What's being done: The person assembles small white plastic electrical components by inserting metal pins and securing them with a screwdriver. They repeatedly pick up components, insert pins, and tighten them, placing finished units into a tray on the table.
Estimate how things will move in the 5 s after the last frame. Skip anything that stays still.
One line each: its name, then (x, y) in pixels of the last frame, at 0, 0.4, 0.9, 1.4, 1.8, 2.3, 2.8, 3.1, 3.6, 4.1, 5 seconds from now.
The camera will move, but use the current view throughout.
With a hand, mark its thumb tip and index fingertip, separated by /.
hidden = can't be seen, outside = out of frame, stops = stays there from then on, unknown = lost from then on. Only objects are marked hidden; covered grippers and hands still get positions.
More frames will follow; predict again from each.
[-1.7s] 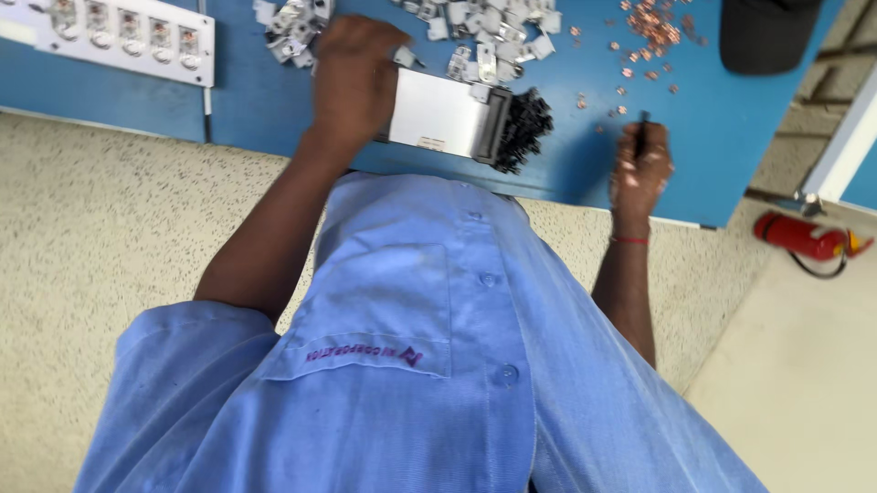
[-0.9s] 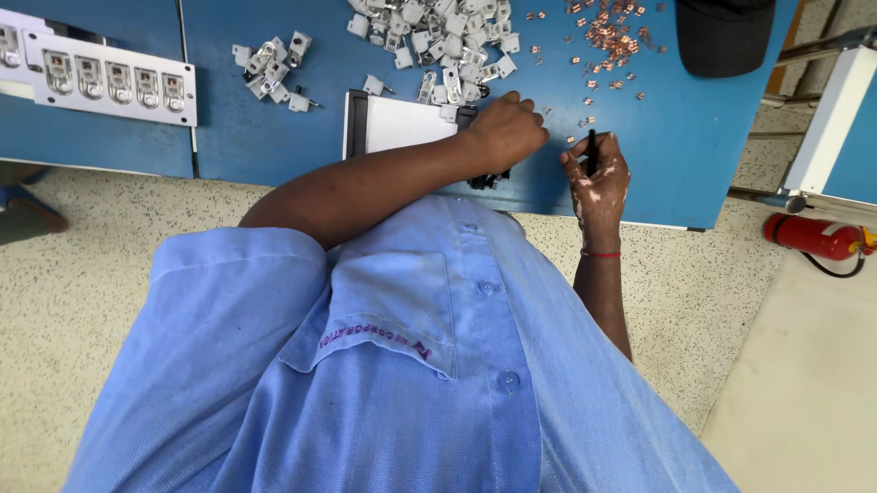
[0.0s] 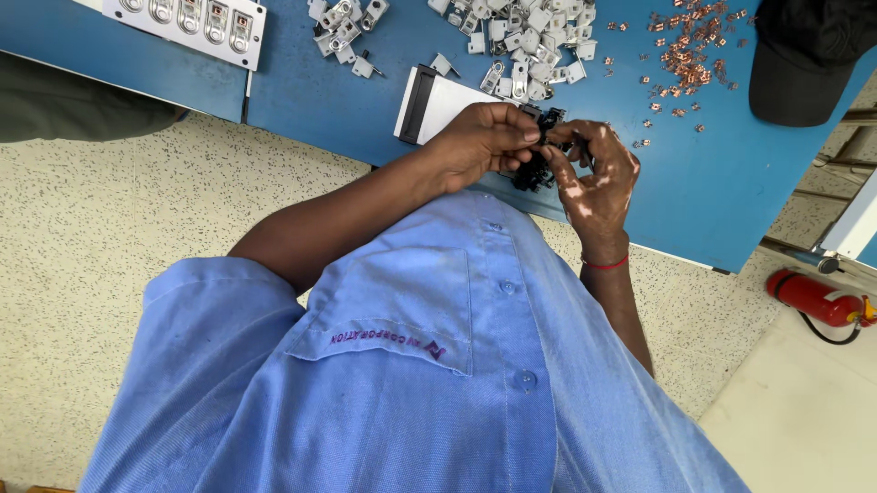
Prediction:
black tweezers: (581, 148) (580, 141) (585, 155) (551, 180) (561, 159) (572, 131) (595, 144) (621, 166) (629, 170) (641, 171) (561, 160)
white plastic housing: hidden hidden hidden (479, 34) (514, 132) (525, 140) (519, 138) (451, 83) hidden hidden hidden
left hand: (534, 134)/(533, 132) (530, 137)/(527, 127) (500, 116)/(507, 103) (472, 53)/(473, 34) (513, 142)/(525, 121) (517, 153)/(533, 129) (518, 152)/(535, 129) (448, 94)/(462, 76) (516, 120)/(531, 115) (572, 155)/(585, 152) (524, 148)/(525, 143)
right hand: (543, 146)/(562, 130) (539, 142)/(559, 123) (549, 151)/(556, 143) (514, 190)/(522, 182) (538, 146)/(543, 136) (559, 136)/(562, 113) (576, 140)/(577, 139) (604, 167)/(606, 162) (628, 167)/(624, 165) (618, 172)/(620, 179) (546, 159)/(554, 148)

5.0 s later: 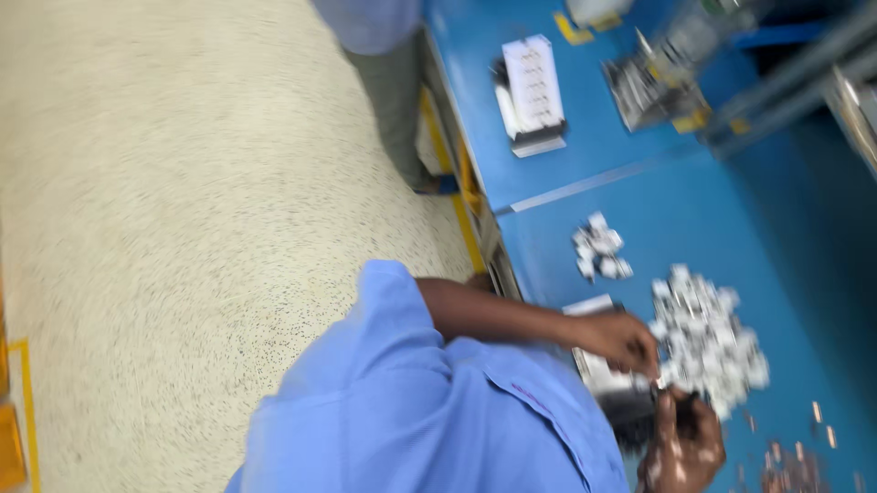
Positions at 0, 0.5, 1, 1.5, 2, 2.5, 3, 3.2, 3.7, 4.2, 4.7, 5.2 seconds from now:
black tweezers: (685, 408) (709, 470) (752, 459) (709, 422) (794, 470) (768, 456) (709, 460) outside (719, 438) (729, 460) (713, 442) (696, 440)
white plastic housing: hidden hidden (669, 330) (665, 383) (675, 391) (677, 394) (619, 253) hidden hidden hidden hidden hidden
small black plastic pin: hidden hidden (731, 436) (697, 402) hidden hidden hidden hidden hidden hidden hidden hidden
left hand: (652, 377)/(652, 374) (660, 284)/(681, 279) (662, 331)/(668, 316) (666, 399)/(684, 392) (671, 404)/(691, 397) (676, 407)/(691, 400) (621, 268)/(633, 254) (614, 266)/(626, 251) (631, 397)/(643, 396) (675, 402)/(682, 397) (672, 405)/(670, 402) (634, 299)/(642, 293)
right hand: (673, 398)/(684, 395) (706, 457)/(709, 466) (735, 447)/(737, 445) (698, 403)/(705, 396) (785, 467)/(789, 462) (763, 456)/(768, 454) (716, 461)/(708, 453) (746, 490)/(735, 481) (704, 430)/(715, 439) (706, 440)/(716, 446) (679, 419)/(692, 420) (684, 413)/(688, 417)

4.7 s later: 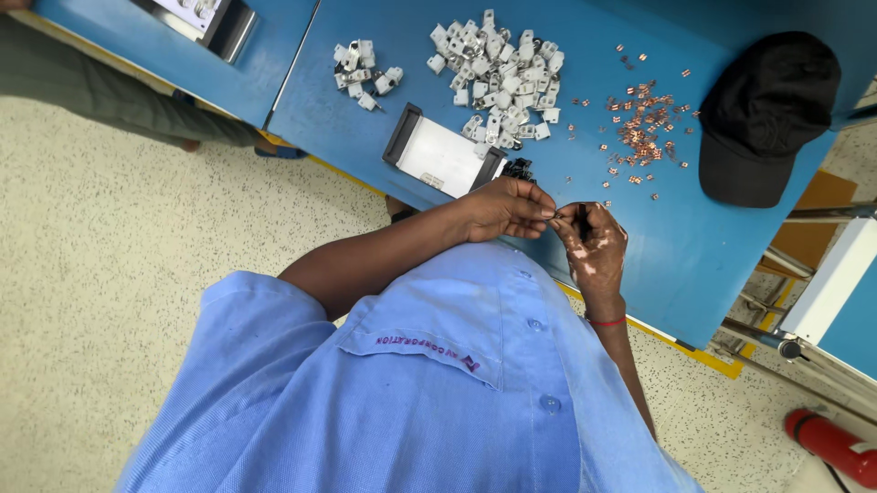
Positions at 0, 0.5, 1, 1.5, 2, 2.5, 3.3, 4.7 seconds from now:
black tweezers: (582, 222) (579, 227) (579, 236) (558, 221) (594, 204) (624, 186) (582, 200) (624, 254)
white plastic housing: hidden (476, 120) (469, 118) (534, 211) (531, 190) (545, 190) (534, 186) (327, 91)
left hand: (546, 211)/(546, 209) (477, 133)/(481, 123) (478, 127)/(473, 114) (538, 224)/(542, 214) (533, 198)/(542, 181) (536, 201)/(546, 187) (539, 195)/(551, 179) (444, 134)/(452, 118)
right hand: (550, 219)/(560, 214) (561, 211)/(566, 212) (567, 224)/(573, 217) (535, 215)/(540, 201) (586, 201)/(579, 200) (613, 195)/(617, 187) (575, 201)/(574, 196) (630, 251)/(626, 248)

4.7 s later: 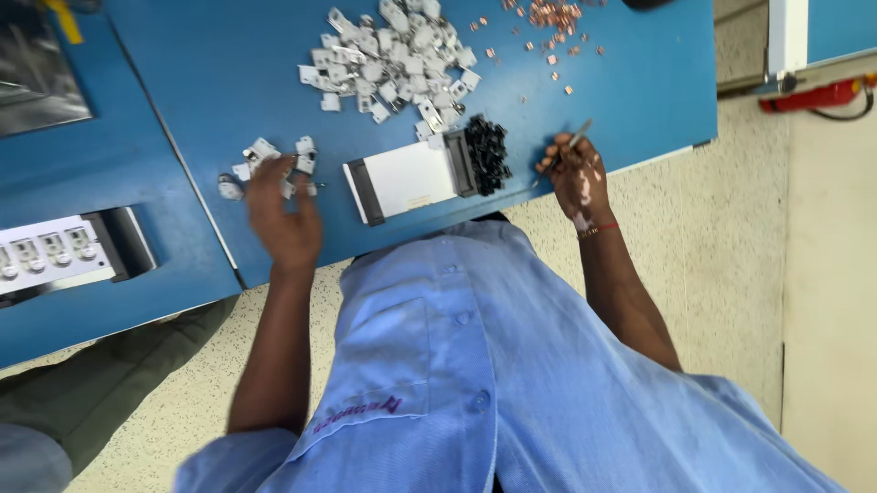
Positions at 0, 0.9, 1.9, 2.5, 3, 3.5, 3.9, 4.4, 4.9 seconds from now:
black tweezers: (565, 151) (524, 151) (489, 173) (493, 190) (503, 194) (496, 273) (507, 244) (476, 197) (467, 191)
white plastic housing: hidden hidden hidden hidden hidden hidden (362, 189) (418, 223) (417, 213)
small black plastic pin: hidden hidden (462, 185) (460, 188) (466, 201) hidden hidden hidden (440, 195)
left hand: (303, 180)/(297, 164) (441, 163)/(448, 152) (455, 172)/(459, 156) (466, 197)/(453, 158) (465, 217)/(454, 171) (422, 191)/(427, 169) (405, 168)/(393, 151) (456, 211)/(454, 189) (454, 206)/(453, 186)
right hand: (569, 145)/(563, 144) (523, 150)/(528, 145) (465, 189)/(477, 163) (458, 201)/(472, 176) (471, 207)/(483, 185) (475, 291)/(469, 286) (484, 266)/(490, 260) (454, 202)/(458, 191) (442, 194)/(448, 182)

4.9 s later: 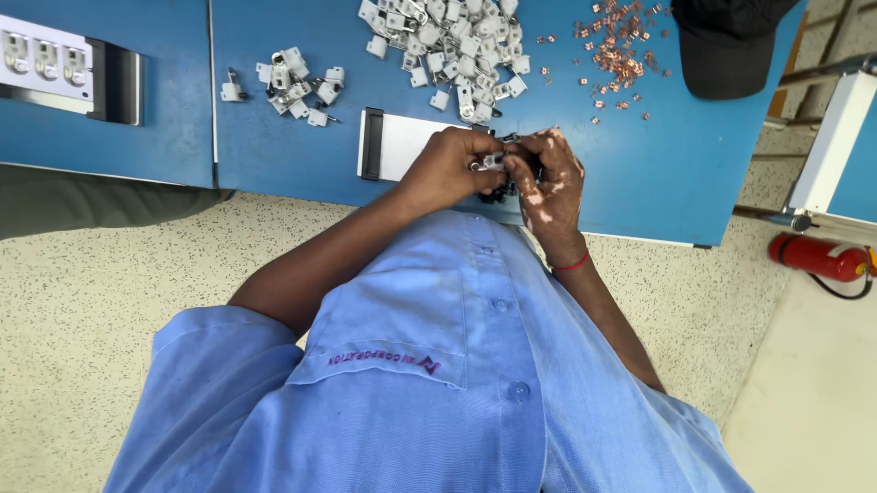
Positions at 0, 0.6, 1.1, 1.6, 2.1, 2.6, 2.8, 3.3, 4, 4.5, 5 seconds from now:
black tweezers: (533, 163) (541, 168) (576, 142) (545, 163) (603, 171) (570, 135) (603, 163) (534, 172) (537, 182) (544, 191) (552, 184)
white plastic housing: (488, 163) (496, 157) (496, 158) (492, 163) (400, 100) (304, 34) stops
small black plastic pin: hidden hidden hidden hidden hidden hidden hidden (511, 163) (513, 170) (526, 181) hidden
left hand: (504, 178)/(509, 158) (502, 175)/(511, 154) (503, 173)/(512, 152) (499, 176)/(509, 154) (336, 88)/(329, 59) (516, 152)/(525, 153) (528, 157)/(538, 154) (497, 157)/(501, 156) (504, 173)/(503, 168) (519, 179)/(513, 173) (452, 123)/(446, 99)
right hand: (507, 158)/(517, 148) (517, 153)/(519, 143) (571, 147)/(570, 136) (541, 163)/(539, 158) (604, 165)/(590, 166) (561, 138)/(570, 138) (584, 166)/(585, 159) (516, 168)/(523, 153) (512, 177)/(522, 166) (526, 182)/(534, 171) (550, 185)/(556, 188)

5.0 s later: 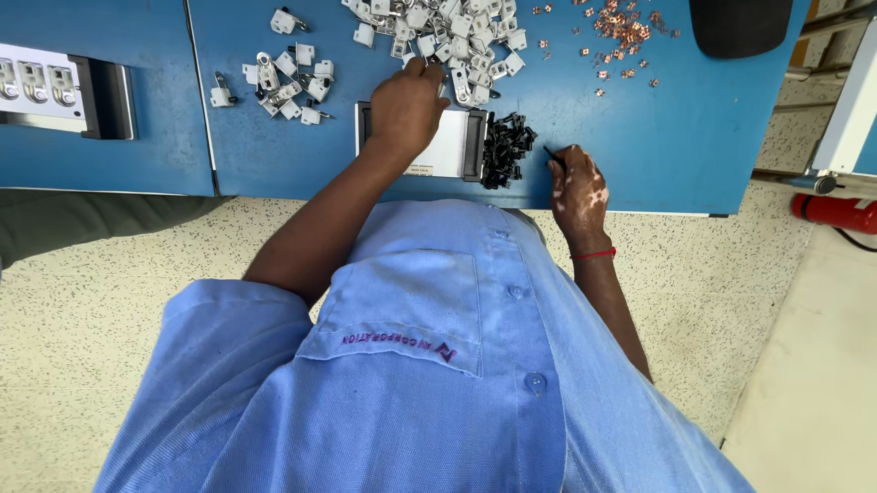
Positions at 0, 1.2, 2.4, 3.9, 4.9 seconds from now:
black tweezers: (555, 157) (509, 144) (548, 133) (588, 135) (537, 158)
white plastic housing: hidden (475, 139) (491, 137) (223, 25) (223, 25)
left hand: (446, 103)/(438, 78) (489, 153)/(492, 139) (496, 148)/(503, 125) (511, 145)/(519, 142) (502, 165)/(501, 144)
right hand: (553, 159)/(560, 162) (491, 136)/(493, 124) (540, 132)/(544, 127) (568, 133)/(576, 139) (505, 169)/(516, 150)

